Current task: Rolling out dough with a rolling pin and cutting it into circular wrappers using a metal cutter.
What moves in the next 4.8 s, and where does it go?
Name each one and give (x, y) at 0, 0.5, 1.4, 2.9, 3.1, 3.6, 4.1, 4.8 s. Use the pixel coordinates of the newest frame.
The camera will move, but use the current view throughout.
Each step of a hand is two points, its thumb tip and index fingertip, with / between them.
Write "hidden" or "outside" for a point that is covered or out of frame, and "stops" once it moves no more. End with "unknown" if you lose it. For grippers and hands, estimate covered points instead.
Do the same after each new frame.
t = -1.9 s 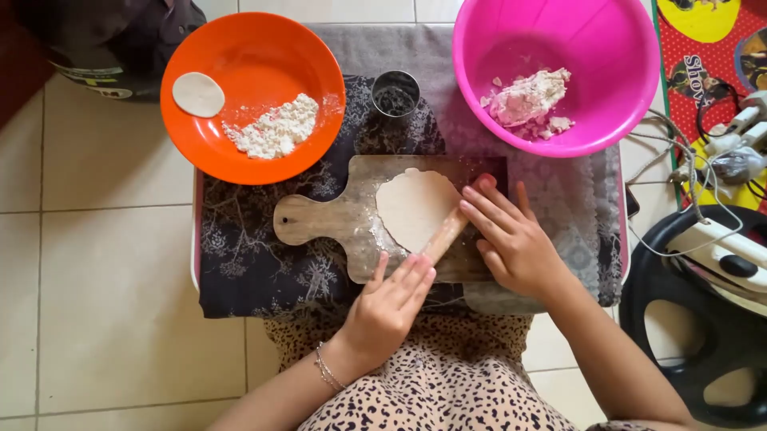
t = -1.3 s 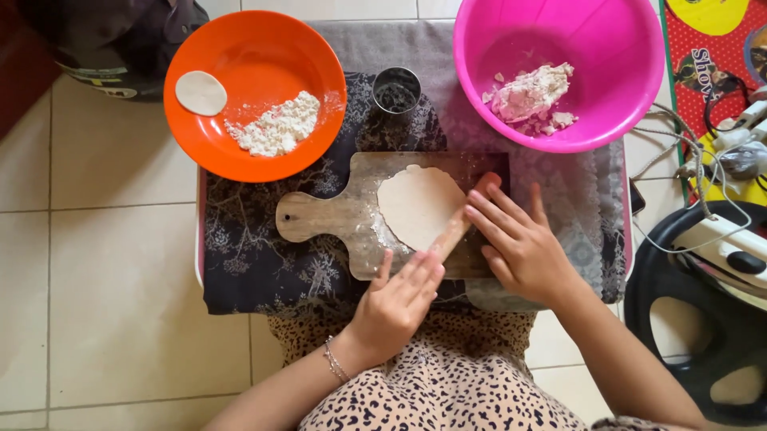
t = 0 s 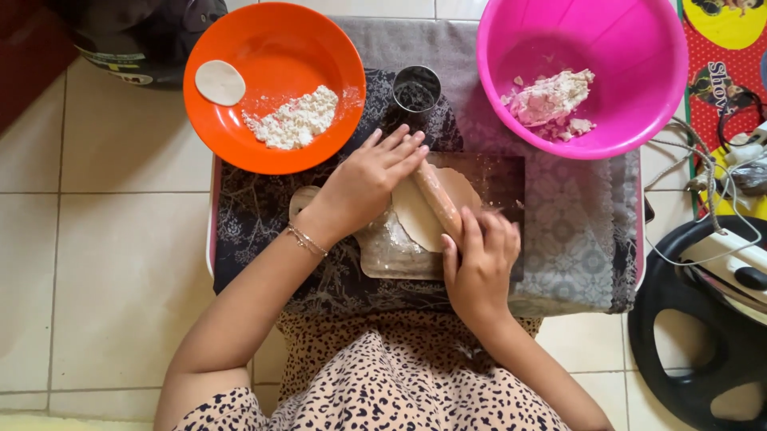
wooden rolling pin: (439, 201) (429, 202) (414, 199) (431, 187) (504, 178) (525, 170) stops
left hand: (402, 169)/(427, 147) (395, 176)/(417, 154) (393, 181)/(410, 168) (345, 174)/(365, 145) (394, 169)/(402, 145) (432, 166)/(434, 153) (436, 173)/(431, 159) (425, 184)/(423, 176)
right hand: (445, 233)/(465, 209) (424, 253)/(442, 210) (411, 263)/(420, 217) (452, 241)/(437, 208) (511, 225)/(511, 186) (503, 199)/(500, 173) (459, 175)/(457, 141) (456, 186)/(451, 177)

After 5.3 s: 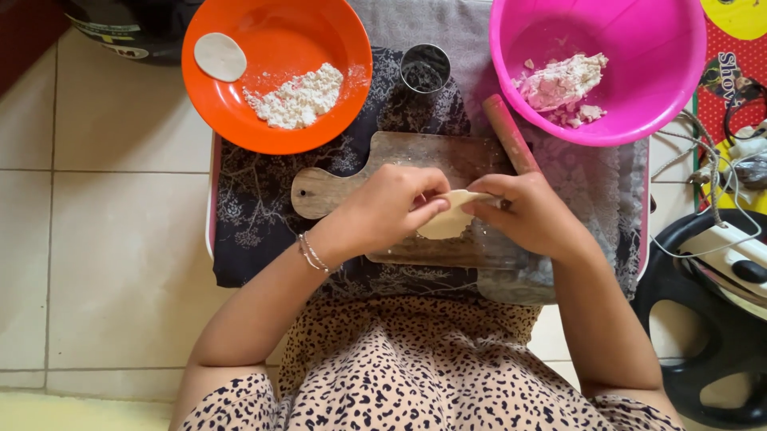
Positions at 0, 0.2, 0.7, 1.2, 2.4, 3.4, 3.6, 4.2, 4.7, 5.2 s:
sheet of dough: (448, 213) (461, 218) (451, 159) (416, 164) (450, 225) (442, 203) stops
round metal cutter: (425, 69) (425, 69) (425, 69) (425, 69) (425, 69) (425, 69) (423, 78) (422, 85) (445, 188) (433, 191)
left hand: (442, 205)/(441, 202) (448, 183)/(452, 176) (436, 143)/(434, 132) (428, 147)/(422, 140) (479, 209)/(481, 202) (397, 171)/(395, 150) (380, 158)/(378, 143) (361, 141)/(361, 126) (402, 191)/(410, 162) (422, 227)/(422, 160)
right hand: (475, 212)/(467, 198) (486, 214)/(483, 198) (495, 144)/(486, 134) (466, 207)/(469, 192) (493, 212)/(475, 188) (432, 138)/(450, 50) (425, 109)/(439, 52) (414, 111)/(407, 57) (443, 224)/(454, 139) (433, 231)/(451, 141)

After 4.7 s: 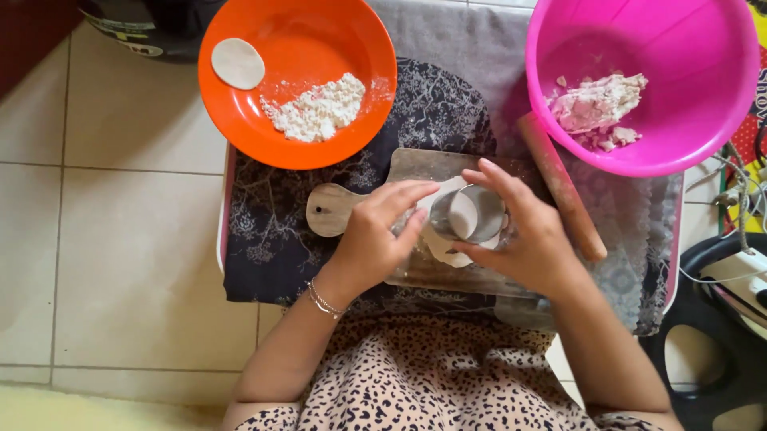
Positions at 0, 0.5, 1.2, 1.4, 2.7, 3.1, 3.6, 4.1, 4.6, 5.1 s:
round metal cutter: (469, 214) (457, 216) (456, 212) (456, 209) (452, 204) (448, 210) (444, 213) (445, 214) (537, 218) (546, 238)
left hand: (423, 215)/(434, 186) (442, 252)/(446, 182) (449, 246)/(450, 183) (449, 247)/(450, 183) (440, 233)/(446, 194) (432, 230)/(442, 199) (355, 196)/(369, 182) (355, 194)/(367, 185) (415, 201)/(417, 179) (482, 182)/(477, 179)
right hand: (462, 247)/(483, 164) (451, 253)/(480, 168) (447, 251)/(463, 180) (445, 249)/(461, 185) (457, 244)/(458, 190) (432, 251)/(448, 177) (420, 228)/(425, 193) (420, 231)/(422, 197) (525, 241)/(539, 181) (505, 245)/(521, 204)

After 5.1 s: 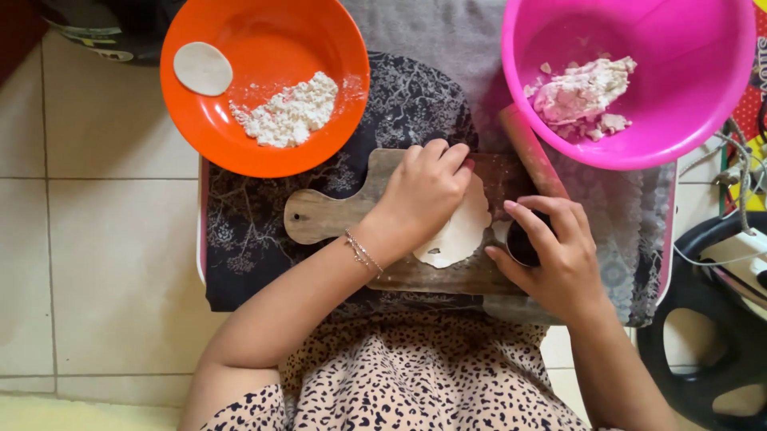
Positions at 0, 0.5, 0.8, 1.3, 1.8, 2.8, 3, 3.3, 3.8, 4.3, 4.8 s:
sheet of dough: (454, 220) (459, 232) (456, 238) (500, 190) (496, 181) stops
round dough wrapper: (431, 218) (431, 218) (431, 218) (431, 218) (425, 217) (422, 225) (426, 230) (429, 244) (424, 252) (417, 223) (408, 227)
left hand: (466, 173)/(461, 171) (465, 215)/(464, 202) (436, 199)/(457, 193) (445, 223)/(438, 189) (413, 225)/(421, 187) (430, 259)/(423, 202) (426, 276)/(428, 211) (420, 268)/(432, 218) (418, 242)/(435, 209) (406, 218)/(417, 204) (381, 218)/(378, 205)
right hand: (492, 241)/(506, 199) (476, 233)/(477, 170) (481, 248)/(478, 237) (512, 198)/(508, 169) (447, 234)/(443, 216) (443, 228)/(440, 194) (458, 247)/(458, 213) (432, 256)/(450, 212) (428, 239)/(432, 192) (437, 241)/(429, 201) (415, 213)/(409, 204)

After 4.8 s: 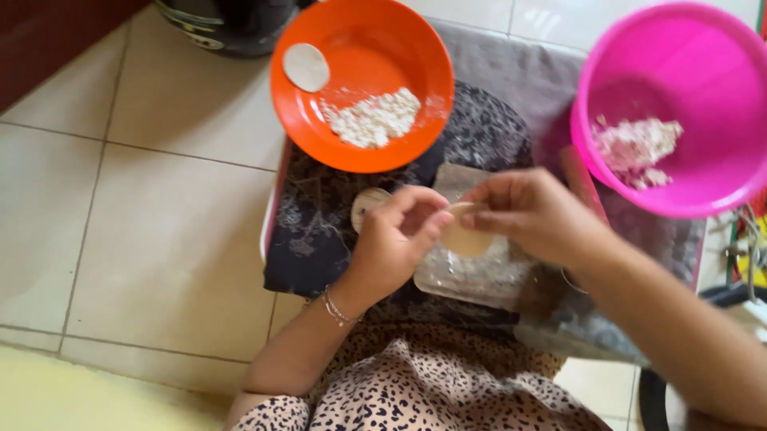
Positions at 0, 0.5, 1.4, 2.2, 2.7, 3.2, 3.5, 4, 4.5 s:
sheet of dough: (540, 208) (540, 208) (540, 208) (553, 200) (470, 241) (479, 229) (478, 237) (486, 241) (484, 229)
round metal cutter: (580, 271) (580, 271) (580, 271) (580, 271) (580, 271) (580, 271) (584, 256) (513, 139) (515, 123)
round dough wrapper: (467, 230) (322, 61) (324, 31) stops
left hand: (448, 216)/(446, 205) (323, 212)/(326, 201) (368, 208)/(368, 197) (538, 209)/(545, 203) (468, 224)/(470, 197) (459, 217)/(468, 214) (451, 238)/(462, 224) (476, 249)/(489, 233) (478, 258)/(481, 214)
right hand: (471, 221)/(464, 214) (330, 55)/(319, 46) (460, 84)/(451, 67) (592, 266)/(623, 242) (482, 273)/(482, 247) (498, 225)/(486, 218) (534, 264)/(569, 225) (494, 160)/(521, 104) (504, 234)/(508, 219)

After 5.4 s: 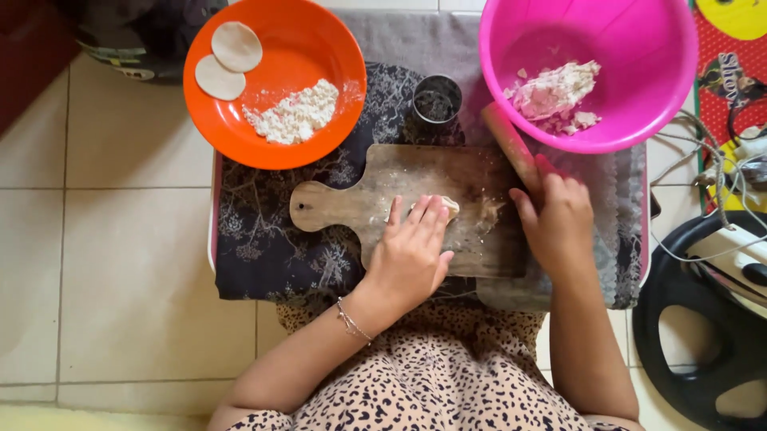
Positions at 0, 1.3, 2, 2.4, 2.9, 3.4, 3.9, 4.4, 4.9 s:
wooden rolling pin: (526, 168) (434, 200) (432, 219) (436, 197) (433, 206) (434, 193) (434, 183) (502, 175) (500, 164)
sheet of dough: (441, 208) (435, 211) (433, 221) (435, 198) (435, 213) (438, 212) (423, 207) (416, 208) (437, 213)
left hand: (449, 251)/(445, 209) (410, 222)/(410, 182) (406, 257)/(409, 217) (412, 213)/(410, 170) (424, 258)/(436, 224) (405, 209)/(335, 171) (425, 206)/(422, 190) (419, 202)/(415, 196) (445, 223)/(440, 178)
right hand: (509, 194)/(539, 184) (465, 200)/(461, 163) (465, 243)/(464, 204) (467, 195)/(465, 158) (447, 221)/(461, 182) (452, 217)/(463, 194) (451, 213)/(463, 202) (506, 202)/(529, 195) (503, 201)/(530, 187)

